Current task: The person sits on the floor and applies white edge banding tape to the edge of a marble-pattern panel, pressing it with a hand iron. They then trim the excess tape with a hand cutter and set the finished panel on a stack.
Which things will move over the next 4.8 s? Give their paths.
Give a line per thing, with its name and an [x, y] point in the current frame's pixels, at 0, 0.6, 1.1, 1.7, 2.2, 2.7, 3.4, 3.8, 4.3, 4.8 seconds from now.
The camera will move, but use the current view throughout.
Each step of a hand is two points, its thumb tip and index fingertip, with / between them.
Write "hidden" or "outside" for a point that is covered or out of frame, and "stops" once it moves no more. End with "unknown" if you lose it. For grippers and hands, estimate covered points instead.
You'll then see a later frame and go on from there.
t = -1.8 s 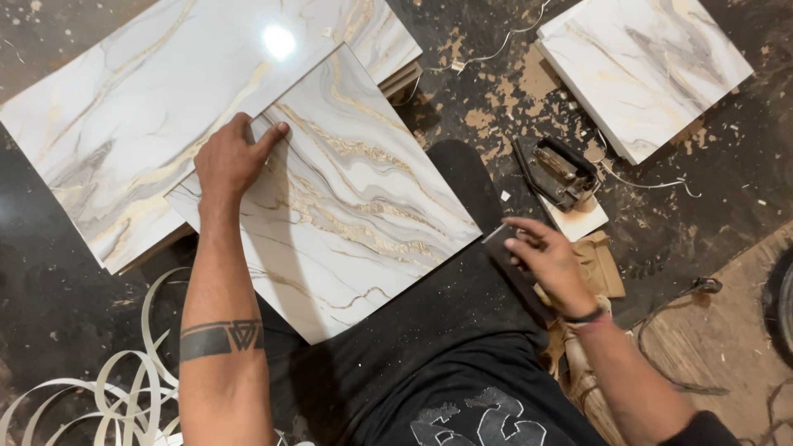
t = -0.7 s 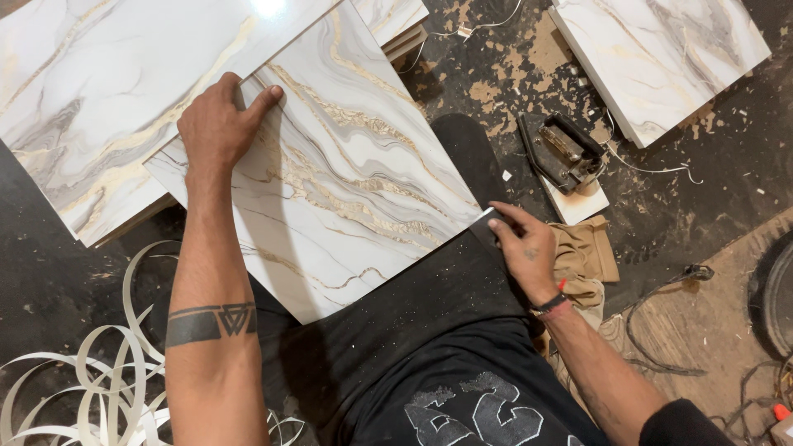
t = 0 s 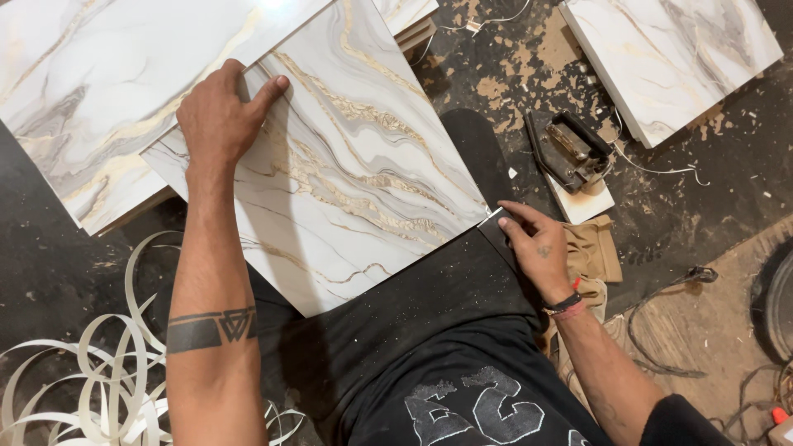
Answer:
square marble-pattern panel: [320, 159] [320, 163] [325, 165] [320, 162] [321, 176] [331, 159] [343, 178] [348, 181] [350, 186] [345, 191]
flat slotted cutter blade: [502, 240] [568, 226] [478, 9] outside outside outside [543, 192] [531, 175] outside outside
left hand: [291, 83]/[245, 91] [297, 79]/[252, 97] [292, 81]/[237, 82] [300, 78]/[245, 81] [300, 73]/[243, 76] [184, 187]/[112, 188] [314, 102]/[262, 113] [302, 116]/[252, 132] [307, 115]/[254, 129] [309, 119]/[258, 136]
right hand: [503, 220]/[503, 203] [491, 197]/[484, 184] outside outside outside outside [515, 169]/[512, 150] [511, 154]/[503, 150] outside outside

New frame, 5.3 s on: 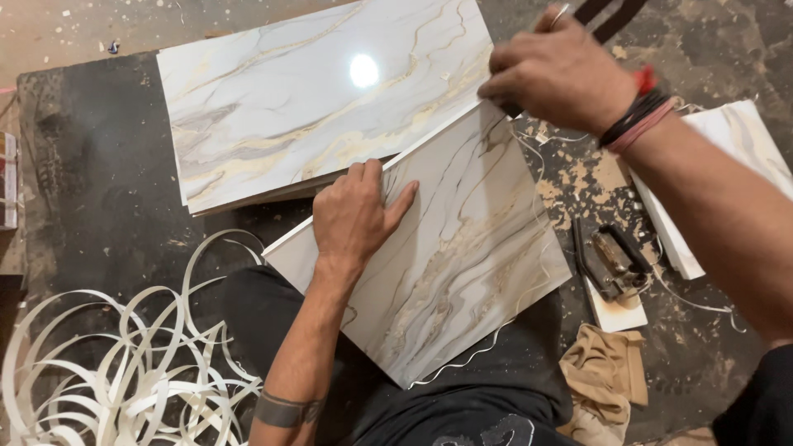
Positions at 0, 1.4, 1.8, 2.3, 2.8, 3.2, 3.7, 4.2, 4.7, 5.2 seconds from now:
square marble-pattern panel: [424, 248] [429, 234] [428, 231] [430, 232] [437, 241] [427, 237] [440, 239] [423, 240] [423, 241] [459, 238]
flat slotted cutter blade: [589, 27] [586, 299] [583, 295] [576, 258] [577, 262] [578, 265] [599, 150] [572, 182] [506, 349] [506, 349]
left hand: [416, 184]/[374, 184] [406, 166]/[374, 165] [407, 167]/[373, 168] [419, 166]/[384, 175] [432, 177]/[393, 177] [411, 175]/[376, 185] [429, 176]/[389, 183] [401, 178]/[368, 183] [394, 175]/[369, 173] [383, 163]/[376, 135]
right hand: [497, 89]/[483, 94] [578, 277]/[575, 268] [574, 272]/[570, 260] [565, 236]/[554, 229] unknown

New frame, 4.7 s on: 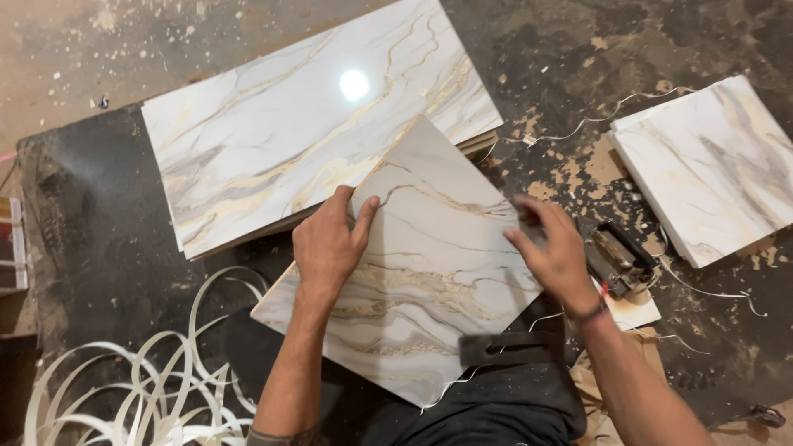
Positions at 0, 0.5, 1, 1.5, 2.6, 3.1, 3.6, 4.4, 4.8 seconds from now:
square marble-pattern panel: [409, 266] [433, 256] [694, 180] [753, 187] [693, 178] stops
black power plug with cord: [762, 413] [762, 413] [762, 413] [762, 413] [762, 413] [784, 422] [744, 359] [658, 283] hidden
left hand: [375, 201]/[351, 200] [363, 189]/[353, 162] [390, 268]/[394, 245] [403, 301]/[401, 276] [393, 316]/[395, 302] [389, 321]/[389, 310] [402, 324]/[402, 315] [413, 309]/[415, 299] [419, 303]/[423, 295]
right hand: [508, 239]/[520, 210] [522, 229]/[508, 206] [752, 258]/[765, 236] [698, 210]/[704, 208] [546, 424]/[546, 397] [767, 396]/outside [732, 354]/[754, 351] [659, 276]/[670, 274] [609, 301]/[618, 278]

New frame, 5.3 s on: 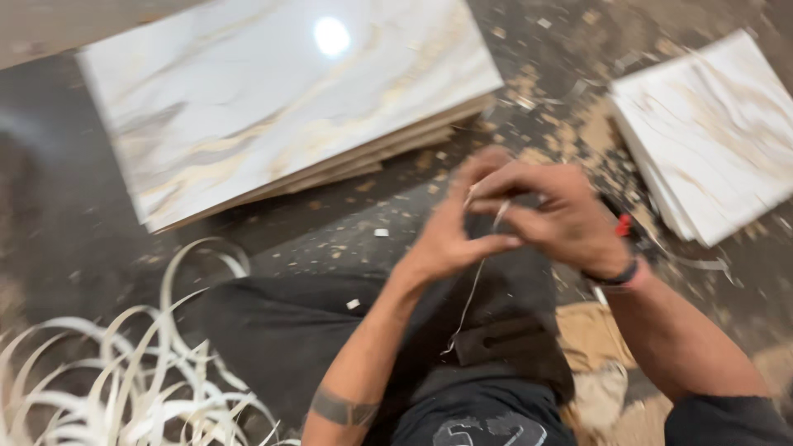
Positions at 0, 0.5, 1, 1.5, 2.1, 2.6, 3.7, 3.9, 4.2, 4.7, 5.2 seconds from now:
thin white tape trimming: [481, 258] [398, 179] [394, 199] hidden hidden hidden hidden hidden hidden hidden hidden
long marble-pattern panel: [291, 99] [291, 99] [291, 99] [291, 99] [291, 99] [291, 99] [291, 99] [291, 99] [291, 99] [291, 99] [308, 74]
left hand: [510, 242]/[496, 168] [382, 215]/[399, 222] [345, 217]/[364, 225] [354, 257]/[354, 251] [347, 282]/[334, 269] [360, 301]/[364, 295] [384, 247]/[382, 238] [372, 246]/[373, 241] [317, 257]/[300, 247] [330, 269]/[308, 272] [183, 207]/[129, 190]
right hand: [498, 197]/[489, 188] [486, 205]/[472, 149] [454, 224]/[455, 235] outside [486, 159]/[497, 153] [431, 211]/[426, 195] [409, 224]/[408, 218] [543, 41]/[532, 39] [518, 64]/[511, 61] outside [456, 79]/[482, 25]

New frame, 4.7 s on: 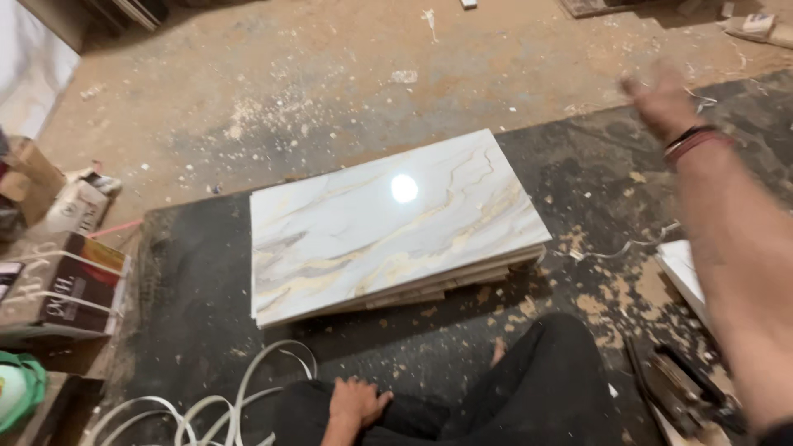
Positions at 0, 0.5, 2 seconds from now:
left hand: [394, 394]/[373, 394] [290, 316]/[257, 298] [276, 314]/[249, 301]
right hand: [604, 70]/[649, 43] [518, 237]/[538, 200] [533, 256]/[545, 231]

